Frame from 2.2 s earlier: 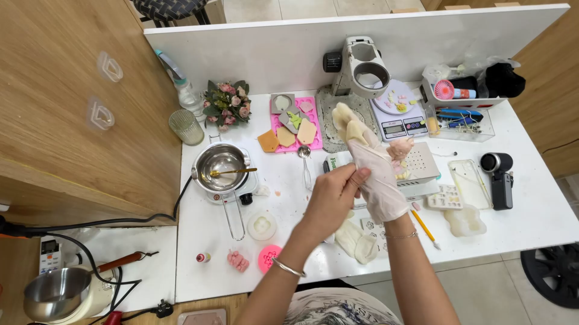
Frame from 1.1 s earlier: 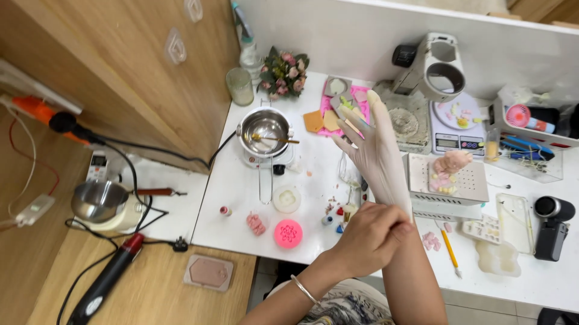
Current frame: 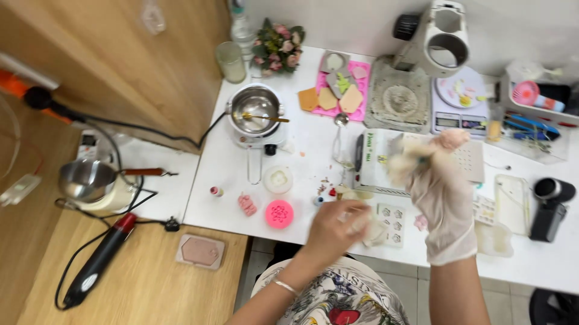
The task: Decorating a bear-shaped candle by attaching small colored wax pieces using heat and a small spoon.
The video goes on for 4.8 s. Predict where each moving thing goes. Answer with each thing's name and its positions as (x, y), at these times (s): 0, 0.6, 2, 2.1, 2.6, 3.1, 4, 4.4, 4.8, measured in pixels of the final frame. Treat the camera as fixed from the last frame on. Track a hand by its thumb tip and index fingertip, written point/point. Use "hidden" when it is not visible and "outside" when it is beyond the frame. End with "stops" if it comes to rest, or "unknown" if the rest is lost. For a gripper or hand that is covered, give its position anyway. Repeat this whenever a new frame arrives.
left hand: (368, 229)/(367, 214) (364, 241)/(351, 235) (332, 170)/(331, 168) (326, 181)/(324, 180) (318, 161)/(330, 169) (337, 176)/(350, 180) (355, 150)/(356, 156) (338, 137)/(356, 145) (340, 126)/(361, 143)
right hand: (441, 154)/(424, 148) (387, 222)/(390, 216) (332, 155)/(324, 147) (328, 163)/(323, 149) (342, 183)/(348, 163) (353, 192)/(360, 181) (338, 197)/(342, 190) (333, 198)/(337, 195) (332, 190)/(336, 188)

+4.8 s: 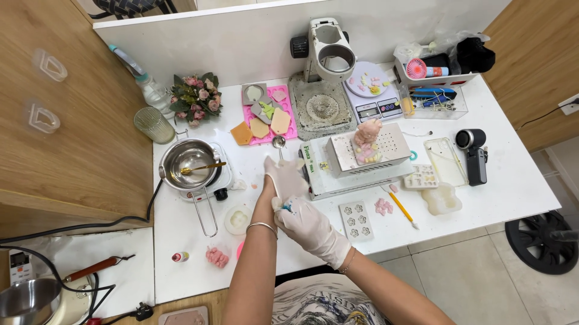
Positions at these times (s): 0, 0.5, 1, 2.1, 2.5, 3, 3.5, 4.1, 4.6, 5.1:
left hand: (275, 154)/(299, 163) (274, 144)/(301, 146) (274, 181)/(307, 194) (268, 164)/(296, 162) (261, 156)/(295, 155) (277, 150)/(293, 163) (256, 150)/(292, 165) (245, 159)/(284, 174) (211, 129)/(247, 104) (238, 124)/(253, 113)
right hand: (281, 221)/(283, 219) (290, 202)/(282, 194) (286, 195)/(284, 195) (257, 215)/(259, 209) (263, 231)/(265, 223) (268, 203)/(274, 203) (288, 164)/(281, 158) (292, 175)/(287, 166) (247, 207)/(242, 193) (258, 226)/(267, 210)

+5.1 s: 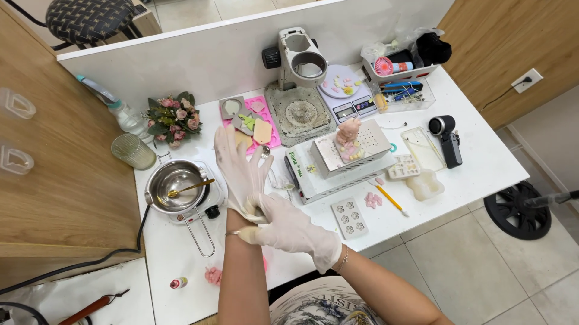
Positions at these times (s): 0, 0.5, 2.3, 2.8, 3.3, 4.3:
small pink wax piece: hidden hidden hidden (344, 68) (376, 46) hidden
left hand: (211, 137)/(226, 124) (176, 158)/(198, 114) unknown
right hand: (246, 235)/(252, 217) (265, 204)/(268, 195) (342, 67)/(340, 61) (341, 69)/(340, 66) (374, 48)/(373, 45) (377, 192)/(376, 184)

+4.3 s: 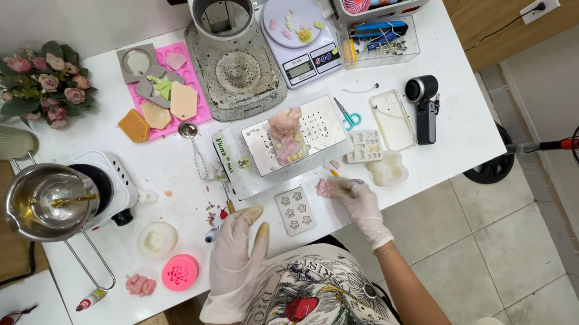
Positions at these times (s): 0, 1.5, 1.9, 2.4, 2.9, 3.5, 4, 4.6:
small pink wax piece: hidden (293, 156) hidden hidden hidden (289, 147) (313, 141) (297, 144)
left hand: (266, 230)/(259, 212) (285, 161)/(285, 153) (276, 147)/(277, 144) (278, 143)/(274, 143) (278, 140)/(272, 144) (278, 142)/(286, 148) (267, 147)/(259, 139) (288, 162)/(279, 155)
right hand: (334, 193)/(335, 181) (308, 161)/(306, 156) (333, 147)/(328, 145) (331, 147)/(324, 146) (325, 149)/(318, 147) (304, 145)/(298, 144) (316, 134)/(310, 132) (306, 142)/(304, 142)

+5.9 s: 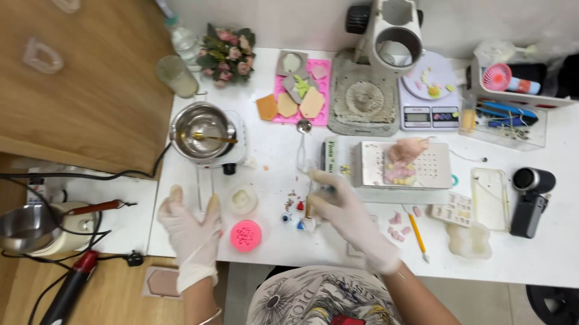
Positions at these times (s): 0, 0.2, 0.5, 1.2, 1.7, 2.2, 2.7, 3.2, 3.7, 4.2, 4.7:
small gold spoon: (215, 138) (215, 138) (206, 145) (220, 154) (221, 149) (208, 143) (191, 132) (203, 129) (202, 131) (202, 132) (197, 140)
small pink wax piece: hidden hidden hidden hidden hidden (280, 181) (182, 185) (176, 168) (163, 167) (161, 165) (154, 164)
left hand: (213, 199)/(177, 184) (240, 198)/(216, 182) (325, 201)/(320, 183) (403, 168)/(403, 155) (403, 165)/(409, 156) (280, 193)/(281, 182) (179, 195)/(185, 183) (171, 174)/(179, 166) (165, 169)/(161, 162) (166, 171)/(157, 156) (163, 171)/(152, 158)
right hand: (314, 200)/(316, 177) (246, 161)/(260, 141) (225, 145)/(235, 144) (219, 159)/(222, 157) (221, 155)/(222, 153) (209, 140)/(212, 137) (202, 120)/(200, 124) (219, 122)/(218, 125) (220, 118)/(219, 124) (223, 116)/(221, 124) (226, 119)/(219, 129)

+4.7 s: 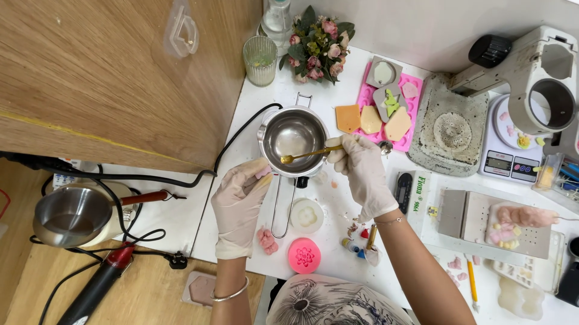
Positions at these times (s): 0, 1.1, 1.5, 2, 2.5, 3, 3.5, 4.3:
small gold spoon: (311, 153) (334, 148) (324, 146) (328, 144) (323, 157) (328, 154) (327, 155) (318, 153)
small pink wax piece: (263, 172) (280, 167) (267, 167) (271, 164) (278, 164) (280, 162) (279, 163) (383, 205)
left hand: (271, 181)/(263, 163) (286, 173)/(278, 157) (274, 172)/(265, 158) (277, 169)/(267, 155) (287, 166)/(279, 152) (286, 166)/(277, 151) (286, 168)/(276, 153) (387, 214)/(381, 195)
right hand: (346, 135)/(331, 143) (391, 148)/(370, 147) (350, 134)/(339, 139) (371, 131)/(352, 138) (368, 150)/(349, 151) (377, 156)/(359, 154) (382, 168)/(363, 160) (412, 212)/(412, 179)

